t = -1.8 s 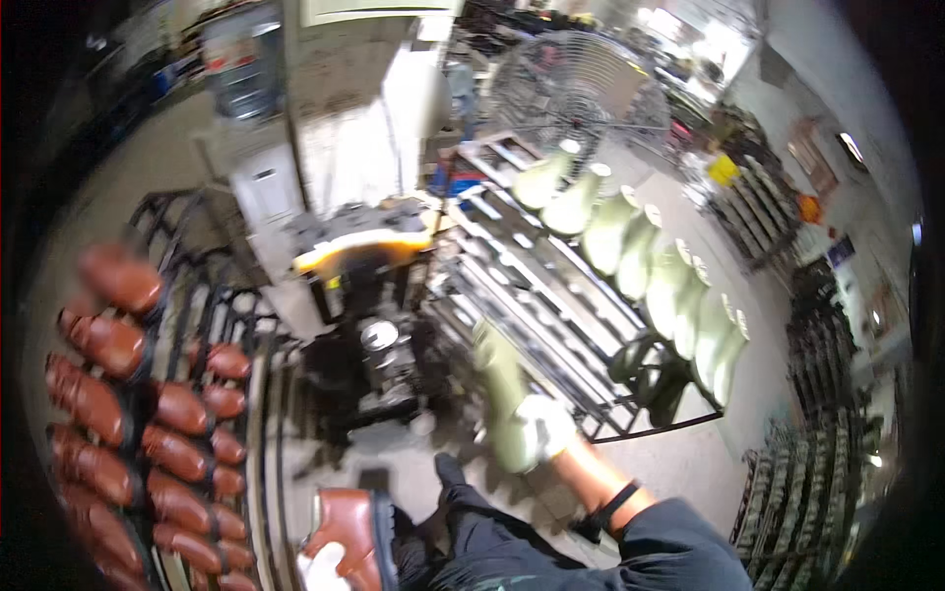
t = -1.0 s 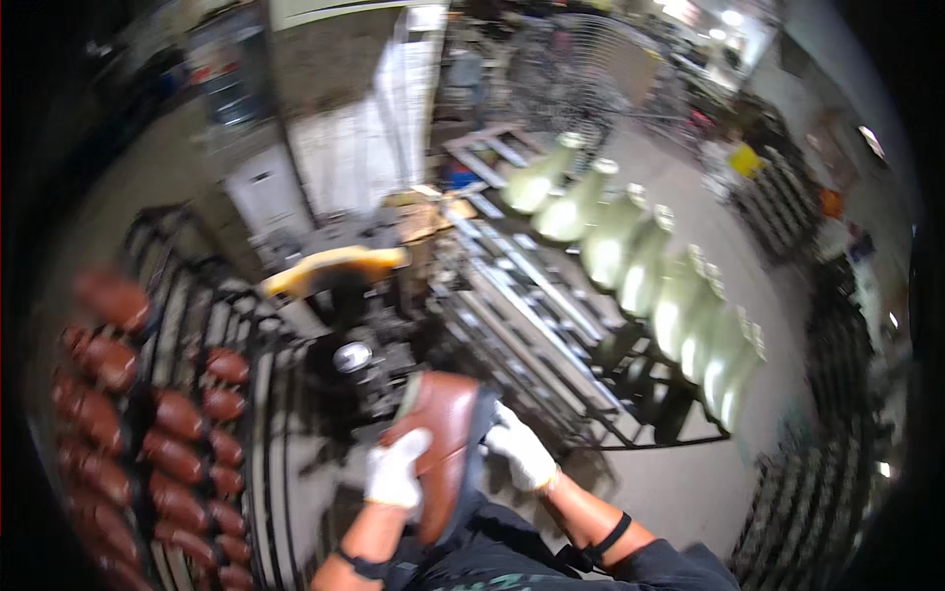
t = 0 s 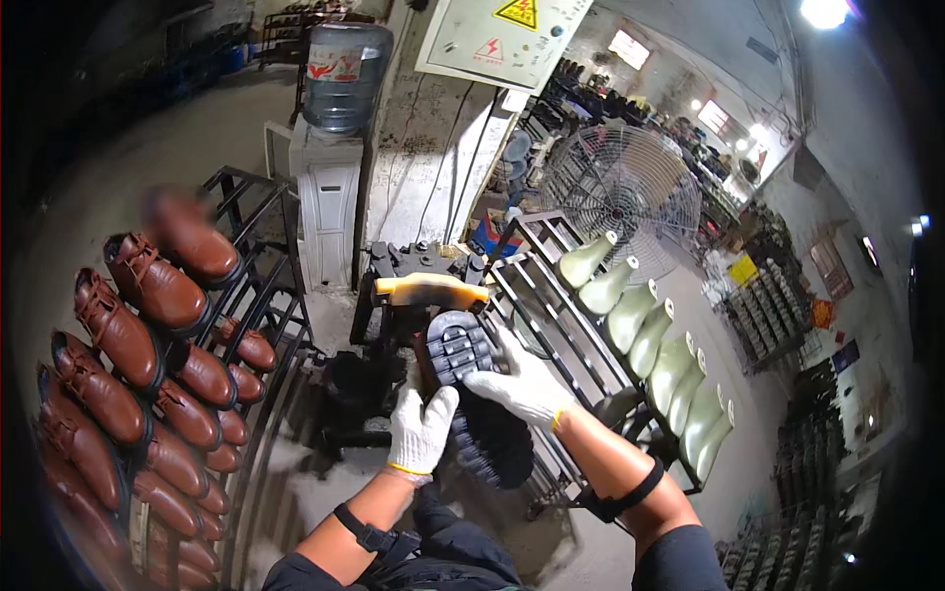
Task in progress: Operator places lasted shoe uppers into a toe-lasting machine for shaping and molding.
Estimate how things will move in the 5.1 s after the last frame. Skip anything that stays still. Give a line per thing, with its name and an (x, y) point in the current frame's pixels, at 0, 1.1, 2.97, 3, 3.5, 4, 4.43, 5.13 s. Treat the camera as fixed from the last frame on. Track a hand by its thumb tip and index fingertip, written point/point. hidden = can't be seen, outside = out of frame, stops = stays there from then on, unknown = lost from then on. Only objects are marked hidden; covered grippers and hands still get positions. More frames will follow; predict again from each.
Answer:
brown leather shoe: (472, 399) (452, 426) hidden hidden hidden hidden hidden hidden
brown leather shoe: hidden hidden hidden hidden outside (323, 570) (423, 494) (495, 447)
green shoe last: hidden hidden (357, 470) (357, 470) (357, 470) (475, 415) (554, 431) hidden
left hand: (430, 390)/(429, 367) (449, 453)/(424, 409) (149, 564)/(147, 573) (147, 579)/(145, 586) (253, 545)/(249, 540) (306, 589)/(304, 575) (439, 510)/(431, 489) (489, 463)/(480, 447)
right hand: (462, 389)/(480, 343) (461, 451)/(453, 446) (360, 587)/(357, 570) (363, 585)/(361, 568) (444, 412)/(449, 413) (467, 366)/(475, 326) (563, 435)/(550, 428) (543, 419)/(542, 403)

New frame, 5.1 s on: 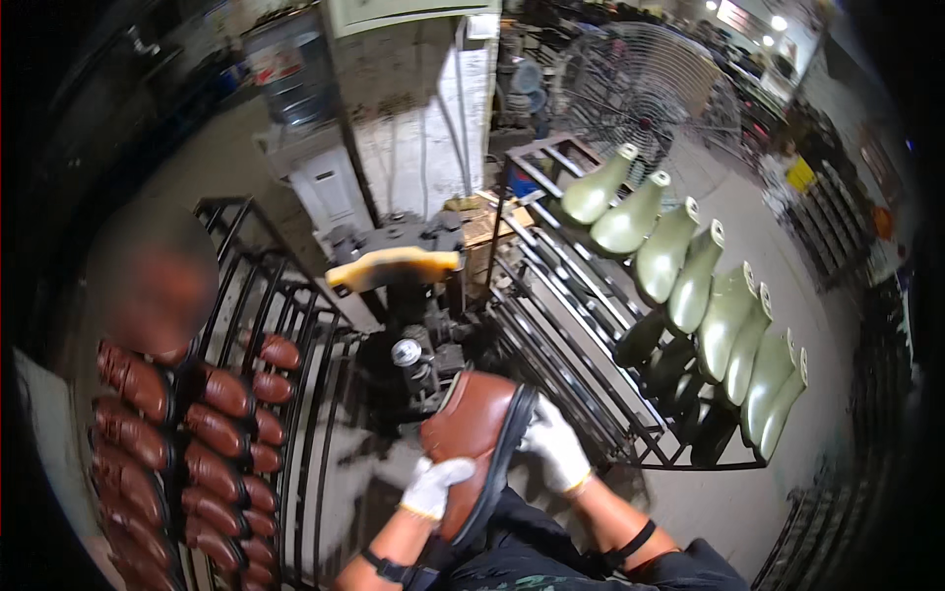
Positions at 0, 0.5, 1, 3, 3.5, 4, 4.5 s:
brown leather shoe: (475, 448) (390, 412) (354, 424) (417, 544) (341, 590) outside outside
left hand: (467, 468)/(463, 447) (377, 490)/(377, 476) (369, 408)/(362, 384) (426, 580)/(392, 526) outside/(350, 588) outside (222, 575)/(217, 577)
right hand: (532, 412)/(538, 387) (401, 388)/(457, 294) (360, 396)/(378, 326) (427, 572)/(427, 555) outside/(346, 552) (340, 589)/(341, 561) (433, 413)/(425, 401)

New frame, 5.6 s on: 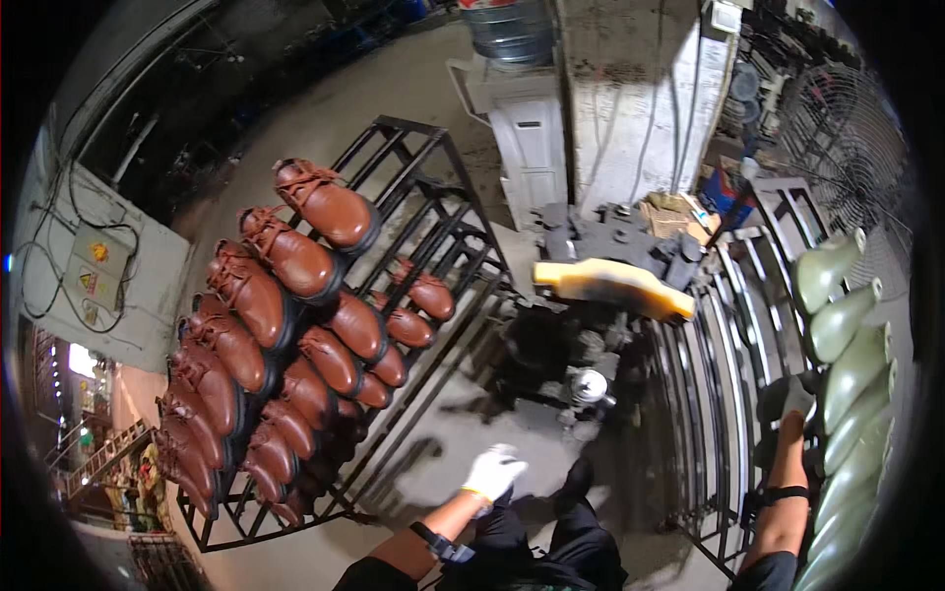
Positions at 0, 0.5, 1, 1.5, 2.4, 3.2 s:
brown leather shoe: (424, 291) (432, 305) (452, 340) (503, 453) (617, 410) (570, 452)
left hand: (527, 467)/(519, 452) (412, 278)/(406, 283) (419, 328)/(417, 330) (455, 472)/(460, 485) (513, 432)/(528, 418) (536, 439)/(554, 415)
right hand: (804, 380)/(810, 382) (614, 481)/(624, 461) (513, 456)/(539, 440) (471, 479)/(529, 424) (541, 412)/(618, 353) (566, 459)/(583, 414)

